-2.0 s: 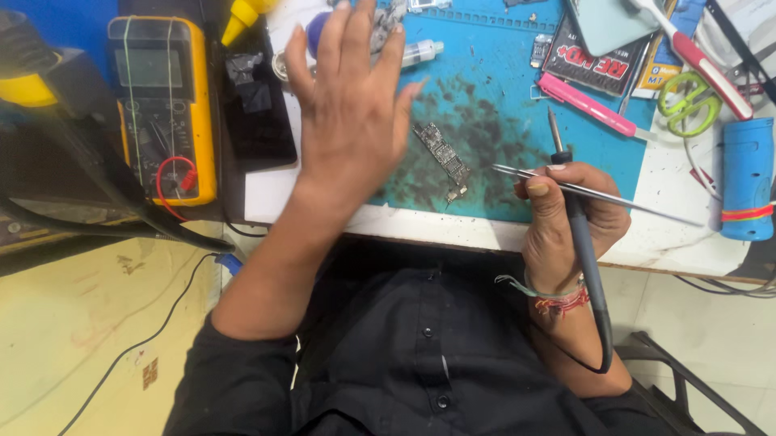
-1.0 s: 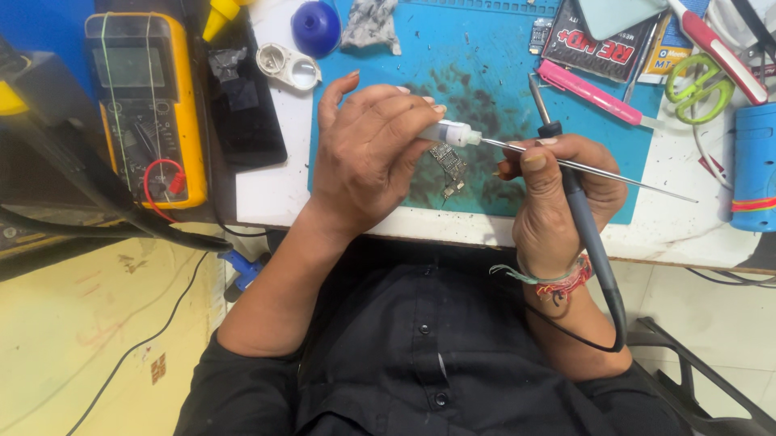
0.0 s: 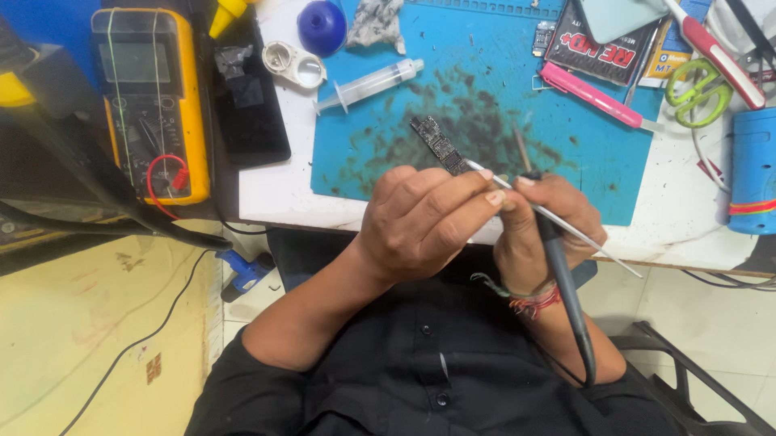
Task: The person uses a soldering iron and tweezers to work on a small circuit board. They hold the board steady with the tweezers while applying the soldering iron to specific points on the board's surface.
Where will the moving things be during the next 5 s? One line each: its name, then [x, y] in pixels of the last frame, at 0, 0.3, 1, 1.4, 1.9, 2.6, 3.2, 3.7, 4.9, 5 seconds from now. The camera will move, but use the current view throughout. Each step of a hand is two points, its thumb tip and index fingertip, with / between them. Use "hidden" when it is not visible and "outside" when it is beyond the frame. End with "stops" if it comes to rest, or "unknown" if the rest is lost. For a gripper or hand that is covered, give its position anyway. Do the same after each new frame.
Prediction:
metal tweezers: [553, 218] [526, 230] [379, 148] [400, 175] stops
grey soldering iron: [555, 254] [532, 262] [549, 255] [526, 258] [517, 254] stops
left hand: [474, 200]/[496, 189] [461, 205]/[481, 191] [425, 156]/[420, 142] [438, 160]/[432, 151] [441, 160]/[431, 156] stops
right hand: [502, 192]/[519, 188] [477, 205]/[494, 192] [527, 224]/[533, 170] [489, 207]/[503, 198] [473, 203]/[489, 194] stops

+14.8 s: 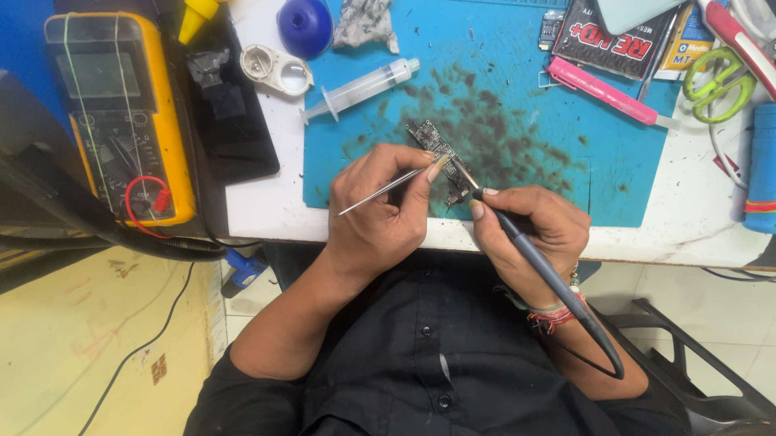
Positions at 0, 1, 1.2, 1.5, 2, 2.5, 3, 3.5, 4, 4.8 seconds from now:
metal tweezers: [394, 185] [394, 185] [394, 184] [391, 186] [368, 189] [354, 193] [377, 196] [390, 196] stops
grey soldering iron: [537, 259] [539, 257] [536, 259] [541, 256] [492, 244] [495, 249] [535, 243] [545, 265] stops
small circuit board: [439, 151] [439, 151] [439, 151] [439, 151] [444, 149] [452, 161] [453, 153] stops
left hand: [431, 167]/[423, 162] [431, 167]/[423, 164] [431, 167]/[423, 164] [431, 168]/[421, 161] [421, 164]/[409, 160] [406, 167]/[392, 160] [422, 177]/[411, 171] [428, 177]/[420, 174] stops
right hand: [479, 202]/[490, 194] [486, 198]/[497, 189] [483, 201]/[493, 192] [490, 197]/[502, 179] [453, 206]/[477, 175] [459, 207]/[470, 182] [503, 201]/[520, 169] [484, 209]/[500, 207] [482, 207]/[495, 202] [482, 206]/[496, 201]

